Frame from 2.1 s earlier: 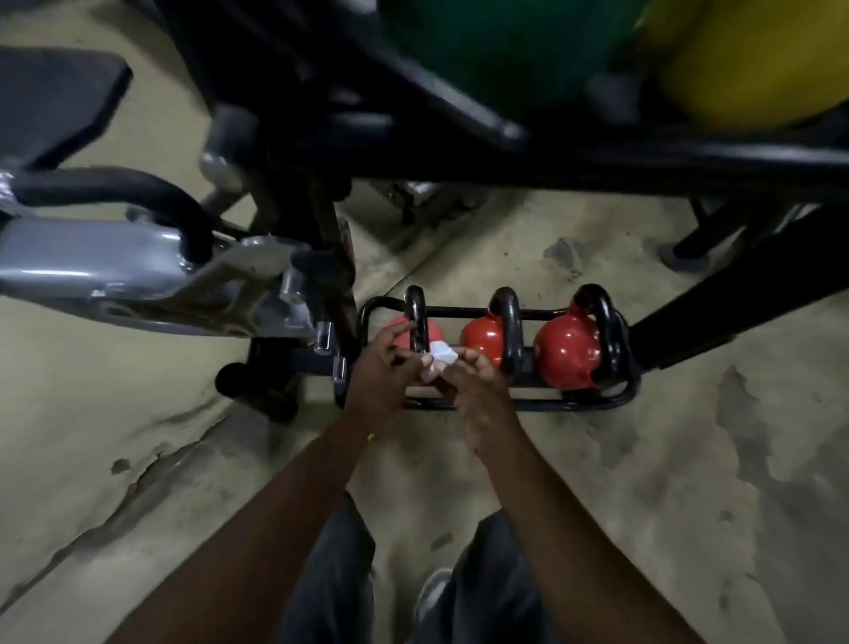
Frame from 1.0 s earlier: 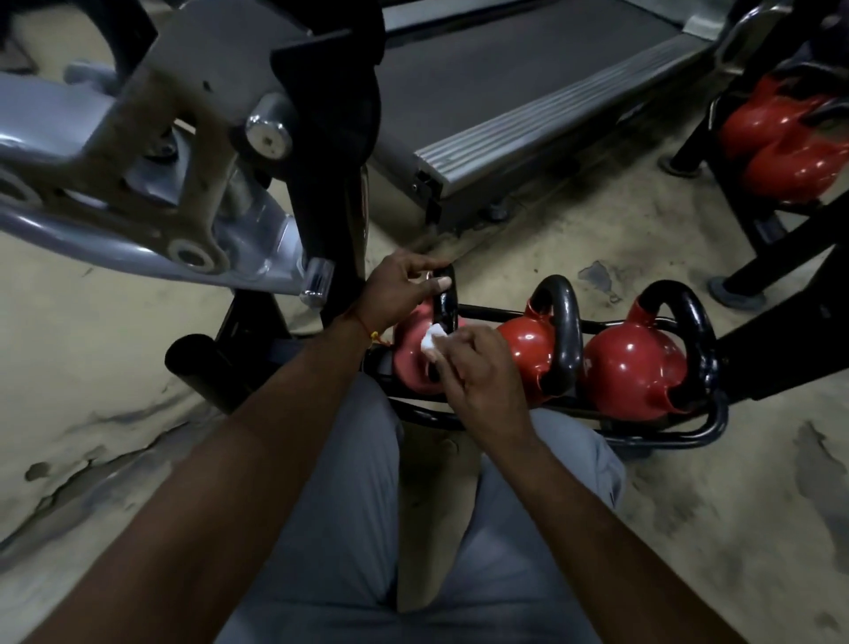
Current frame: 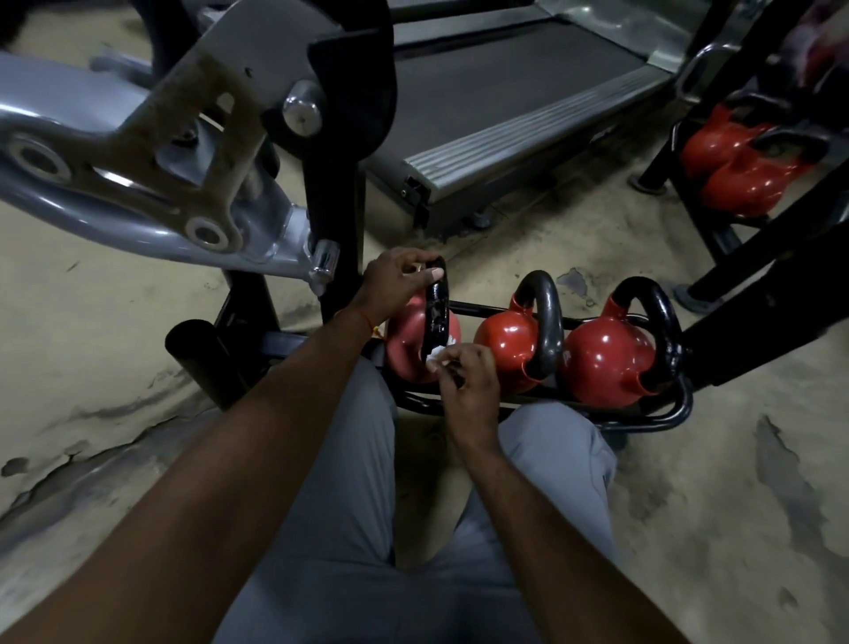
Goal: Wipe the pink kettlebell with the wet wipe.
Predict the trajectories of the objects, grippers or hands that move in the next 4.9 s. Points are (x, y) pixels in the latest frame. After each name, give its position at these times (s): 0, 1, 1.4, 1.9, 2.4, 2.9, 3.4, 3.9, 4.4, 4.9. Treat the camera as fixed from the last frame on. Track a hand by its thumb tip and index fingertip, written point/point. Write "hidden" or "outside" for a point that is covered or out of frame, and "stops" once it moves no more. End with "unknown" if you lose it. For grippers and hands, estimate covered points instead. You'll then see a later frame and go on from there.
white wet wipe: (436, 356) (438, 302) (440, 275) (432, 289) (428, 282) (435, 257) (422, 252) (418, 264) (445, 263) (416, 258)
left hand: (440, 273)/(436, 258) (419, 290)/(424, 273) (434, 334)/(433, 317) (421, 341)/(437, 318) (427, 338)/(438, 316) (436, 331)/(435, 311) (441, 321)/(437, 298) (443, 320)/(440, 297) (444, 319)/(440, 298) (427, 352)/(440, 315)
right hand: (435, 365)/(437, 358) (436, 307)/(445, 306) (435, 276)/(449, 282) (426, 290)/(443, 291) (423, 287)/(441, 288) (428, 254)/(447, 262) (420, 249)/(425, 256) (420, 258)/(426, 248) (451, 261)/(450, 261) (415, 256)/(422, 255)

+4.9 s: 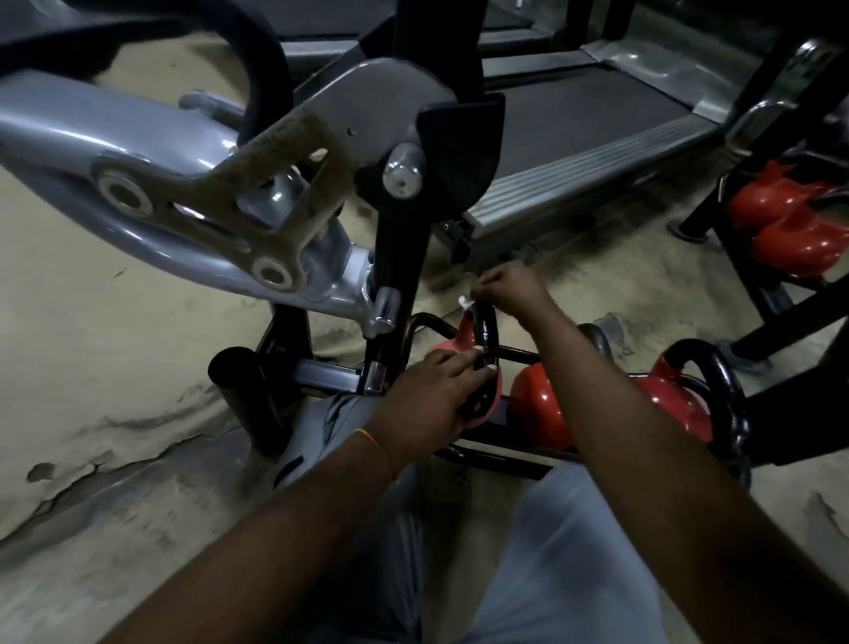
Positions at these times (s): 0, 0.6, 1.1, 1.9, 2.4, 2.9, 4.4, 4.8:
white wet wipe: (466, 301) (486, 296) (495, 326) (500, 323) hidden hidden (503, 369) (466, 380)
left hand: (476, 406)/(491, 366) (472, 400)/(491, 366) (470, 401)/(486, 373) (475, 401)/(490, 382) (478, 291)/(487, 284) (498, 308)/(486, 293) (496, 340)/(489, 327) (494, 338)/(494, 321)
right hand: (465, 299)/(471, 298) (485, 296)/(488, 308) (496, 325)/(503, 331) (498, 339)/(499, 337) (475, 355)/(480, 341) (475, 374)/(483, 364) (500, 379)/(484, 375) (468, 394)/(478, 379)

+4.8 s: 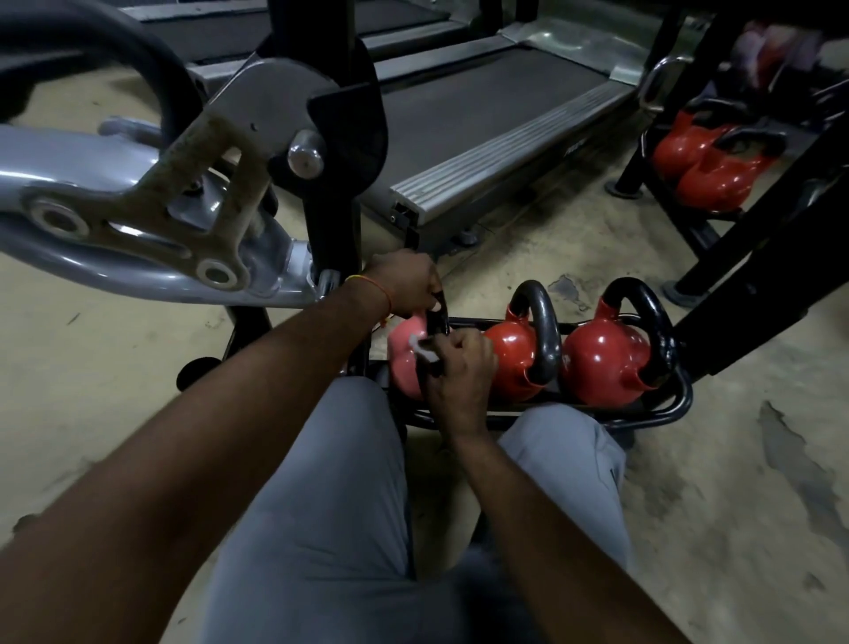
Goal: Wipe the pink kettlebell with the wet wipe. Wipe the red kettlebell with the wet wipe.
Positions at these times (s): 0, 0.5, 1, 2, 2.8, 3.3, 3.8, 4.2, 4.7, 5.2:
white wet wipe: (422, 348) (440, 359) (452, 336) (424, 367) (449, 299) (472, 349) (550, 345) (534, 364) (559, 367) (549, 352)
left hand: (439, 305)/(438, 290) (436, 305)/(437, 287) (433, 296)/(434, 286) (434, 291)/(435, 279) (440, 302)/(435, 281) (450, 292)/(447, 280) (551, 302)/(551, 295) stops
right hand: (426, 360)/(432, 344) (436, 368)/(449, 354) (453, 348)/(445, 343) (430, 380)/(430, 367) (453, 312)/(450, 308) (472, 354)/(477, 349) (543, 348)/(554, 346) (536, 382)/(545, 358) (553, 372)/(570, 362) (547, 360)/(557, 350)

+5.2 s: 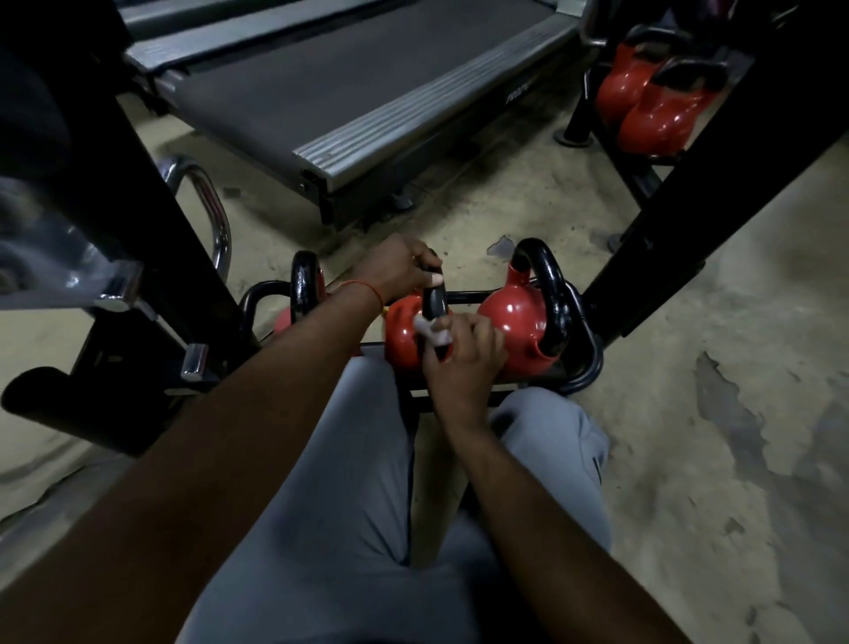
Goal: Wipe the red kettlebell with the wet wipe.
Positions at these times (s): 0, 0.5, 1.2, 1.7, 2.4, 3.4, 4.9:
white wet wipe: (430, 331) (451, 305) (437, 294) (420, 270) (410, 254) (416, 280) (418, 252)
left hand: (438, 279)/(440, 266) (432, 274)/(434, 265) (422, 305)/(428, 291) (423, 322)/(432, 303) (437, 319)/(439, 296) (434, 319)/(434, 296) (431, 362)/(436, 324)
right hand: (428, 339)/(439, 328) (449, 315)/(438, 311) (443, 297)/(448, 305) (418, 271)/(426, 270) (407, 254)/(414, 252) (439, 280)/(433, 277) (413, 252)/(421, 248)

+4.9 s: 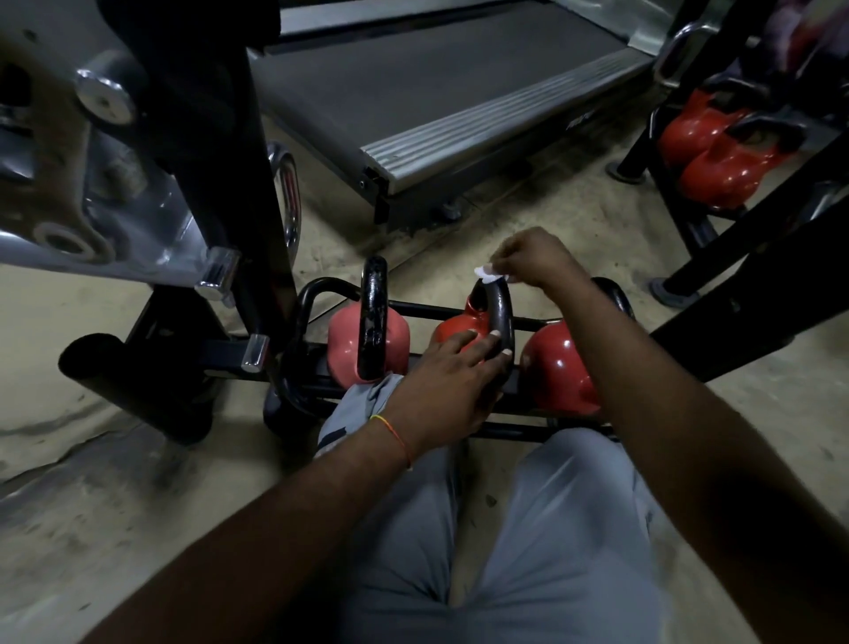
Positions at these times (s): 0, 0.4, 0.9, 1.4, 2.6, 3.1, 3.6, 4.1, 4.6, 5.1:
white wet wipe: (488, 275) (482, 307) (489, 295) (496, 282) (484, 312) (488, 316) (516, 314) (493, 321) (519, 318) (498, 342)
left hand: (496, 393)/(503, 354) (495, 393)/(506, 354) (494, 392)/(502, 354) (497, 393)/(503, 354) (496, 393)/(506, 353) (483, 399)/(496, 370) (490, 295)/(503, 281) (504, 284)/(503, 278) (503, 284)/(505, 279) (508, 300)/(511, 288)
right hand: (484, 273)/(492, 270) (478, 294)/(474, 284) (497, 282)/(499, 298) (497, 278)/(509, 281) (506, 318)/(485, 321) (481, 318)/(496, 317) (511, 333)/(504, 329) (487, 319)/(500, 316) (514, 327)/(502, 331) (489, 341)/(504, 342)

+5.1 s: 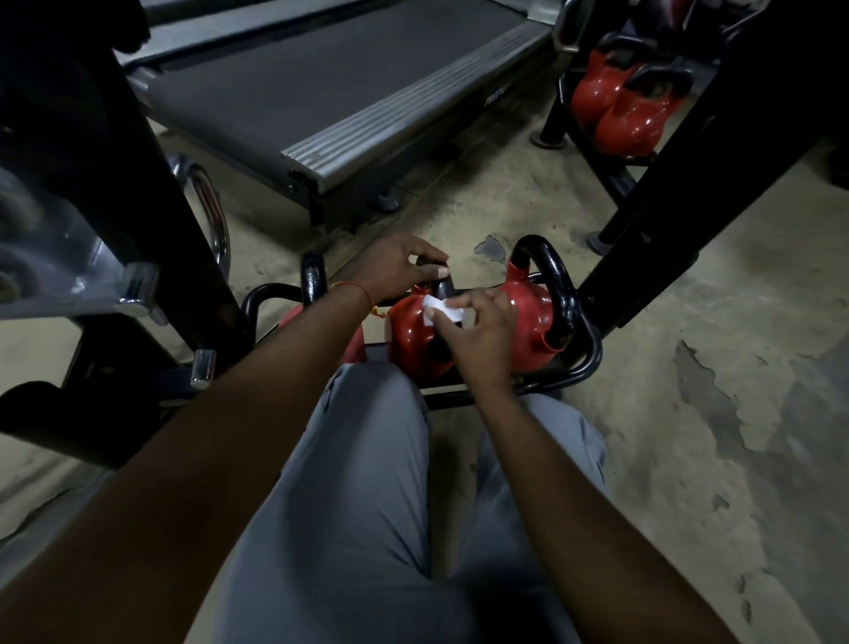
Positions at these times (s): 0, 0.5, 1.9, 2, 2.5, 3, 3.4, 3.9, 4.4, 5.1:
white wet wipe: (442, 311) (451, 326) (448, 324) (445, 325) (454, 341) (429, 328) (443, 318) (425, 319) (441, 320) (439, 303)
right hand: (433, 311)/(447, 309) (455, 328)/(458, 320) (444, 333)/(459, 327) (441, 336)/(456, 330) (454, 352)/(466, 343) (460, 327)/(443, 321) (436, 324)/(449, 314) (429, 333)/(463, 311) (434, 328)/(460, 319) (439, 319)/(442, 305)

